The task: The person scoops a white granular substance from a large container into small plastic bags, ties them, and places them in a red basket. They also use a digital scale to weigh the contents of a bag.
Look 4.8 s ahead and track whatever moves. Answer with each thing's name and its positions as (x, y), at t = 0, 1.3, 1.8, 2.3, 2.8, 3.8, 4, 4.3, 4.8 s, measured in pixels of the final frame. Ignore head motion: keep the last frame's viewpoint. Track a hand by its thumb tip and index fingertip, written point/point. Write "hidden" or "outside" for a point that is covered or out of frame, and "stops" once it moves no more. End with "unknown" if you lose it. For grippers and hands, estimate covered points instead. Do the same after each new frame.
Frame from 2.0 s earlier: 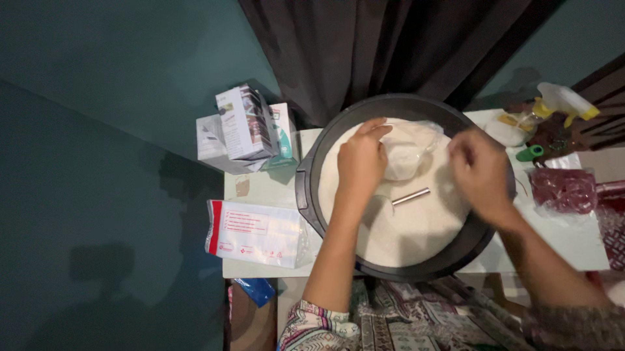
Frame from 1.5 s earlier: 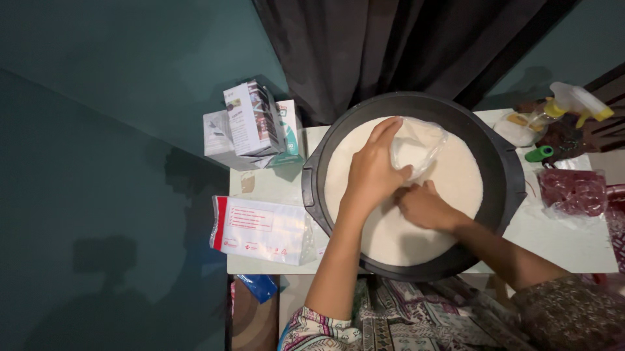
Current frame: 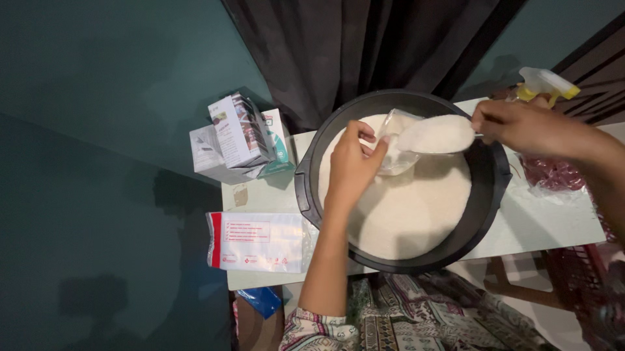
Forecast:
metal scoop: (439, 135) (415, 174) (391, 191) (388, 201) (423, 188) (427, 137) (429, 121) (432, 178) (394, 189)
left hand: (386, 142)/(370, 137) (337, 184)/(339, 179) (346, 184)/(341, 172) (387, 140)/(392, 132) (381, 143)/(394, 125) (382, 143)/(393, 114) (379, 144)/(391, 114) (380, 142)/(393, 112) (388, 139)/(393, 119)
right hand: (476, 127)/(481, 134) (426, 179)/(423, 174) (398, 194)/(399, 194) (417, 199)/(417, 198) (454, 176)/(456, 183) (416, 126)/(424, 117) (451, 125)/(462, 110) (455, 177)/(453, 156) (395, 195)/(396, 193)

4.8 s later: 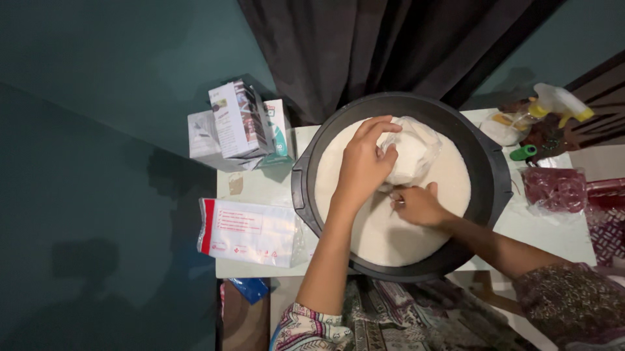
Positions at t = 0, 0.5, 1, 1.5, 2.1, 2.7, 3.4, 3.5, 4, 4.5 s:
clear plastic bag of white granules: (411, 153) (414, 155) (403, 154) (393, 154) (395, 150) (406, 148) (418, 156) (419, 157) (418, 161) (412, 154)
metal scoop: (394, 199) (384, 208) (398, 208) (425, 148) (413, 176) (402, 200) stops
left hand: (392, 150)/(397, 131) (388, 149)/(401, 134) (378, 137)/(388, 120) (374, 141)/(386, 124) (377, 141)/(385, 123) (388, 136)/(385, 119) (403, 137)/(403, 130) (402, 138)/(402, 129) (392, 142)/(392, 133) (384, 145)/(377, 143)
right hand: (395, 205)/(396, 203) (390, 212)/(395, 213) (430, 202)/(430, 206) (459, 142)/(464, 149) (429, 126)/(430, 115) (421, 203)/(422, 186) (442, 140)/(443, 137) (444, 143)/(447, 139) (458, 136)/(463, 141) (430, 173)/(430, 150)

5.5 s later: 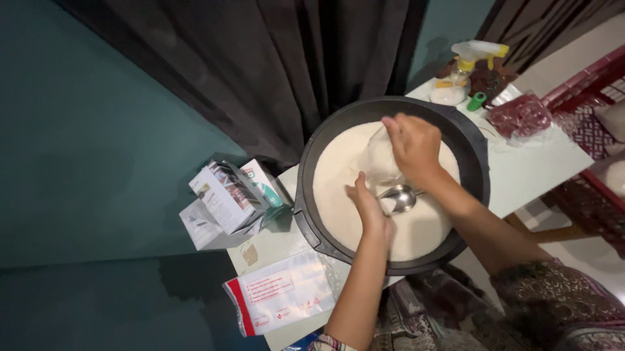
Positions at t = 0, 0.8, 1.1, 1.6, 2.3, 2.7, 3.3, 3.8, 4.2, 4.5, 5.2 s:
clear plastic bag of white granules: (381, 156) (523, 157) outside outside outside outside (611, 148) outside outside stops
left hand: (359, 174)/(353, 177) (478, 162)/(501, 141) (569, 153)/(595, 139) outside outside (604, 159)/(605, 167) (586, 152)/(587, 161) (607, 143)/(597, 147) (607, 155)/(602, 159) (578, 173)/(571, 170) (496, 195)/(494, 192)
right hand: (383, 121)/(396, 135) (611, 94)/(611, 128) outside outside outside outside outside outside outside outside (600, 212)/(607, 195)

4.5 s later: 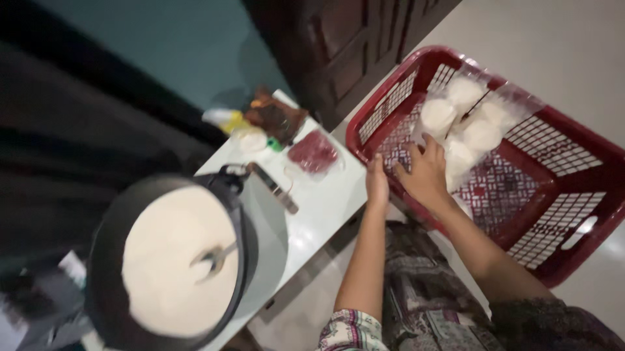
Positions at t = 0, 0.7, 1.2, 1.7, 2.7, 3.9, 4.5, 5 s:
left hand: (377, 156)/(380, 152) (298, 207)/(304, 201) (302, 228)/(309, 219) (351, 285)/(355, 280) (445, 259)/(439, 246) outside outside outside
right hand: (395, 165)/(404, 144) (363, 203)/(367, 185) (373, 224)/(375, 205) (434, 280)/(424, 268) (542, 273)/(530, 248) outside outside outside

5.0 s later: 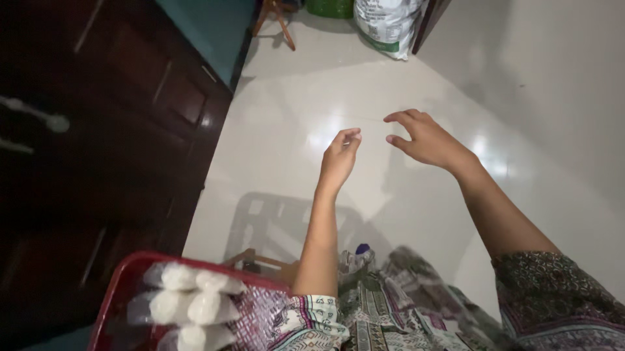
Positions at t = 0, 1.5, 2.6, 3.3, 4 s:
translucent orange plastic cup: hidden hidden hidden (413, 26) (526, 63)
left hand: (358, 136)/(357, 131) (360, 130)/(354, 118) (400, 59)/(391, 59) (388, 47)/(377, 41) (428, 93)/(435, 72)
right hand: (388, 142)/(387, 123) (438, 143)/(432, 116) (413, 75)/(411, 55) (424, 28)/(425, 26) (519, 110)/(522, 100)

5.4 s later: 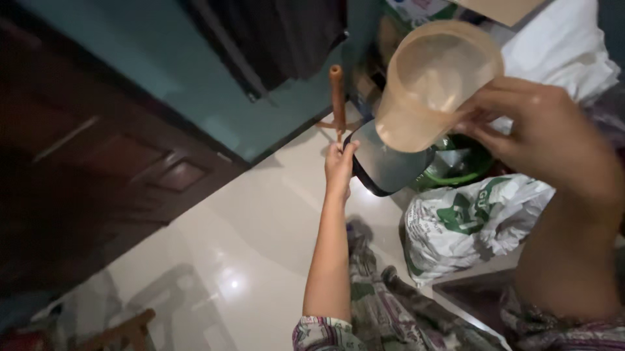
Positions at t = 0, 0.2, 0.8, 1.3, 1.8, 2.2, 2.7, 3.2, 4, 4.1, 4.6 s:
translucent orange plastic cup: (435, 88) (322, 120) (130, 255) outside outside outside outside (71, 285) (87, 225) (94, 227) (109, 224)
black and silver digital scale: (389, 162) (329, 181) (200, 276) (152, 341) outside outside outside (118, 311) (98, 273) (100, 272) (109, 268)
left hand: (356, 144)/(349, 155) (292, 175)/(293, 182) (152, 295)/(161, 302) outside outside outside outside outside/(78, 342) (84, 316)/(77, 308) (84, 314)/(80, 305) (82, 303)/(73, 296)
right hand: (464, 132)/(462, 115) (356, 152)/(354, 136) (171, 263)/(166, 253) (97, 337)/(66, 323) (118, 304)/(126, 313) (131, 314)/(133, 324) (134, 302)/(132, 311) (157, 273)/(149, 274) (136, 274)/(131, 272) (137, 278)/(132, 276) (142, 273)/(140, 272)

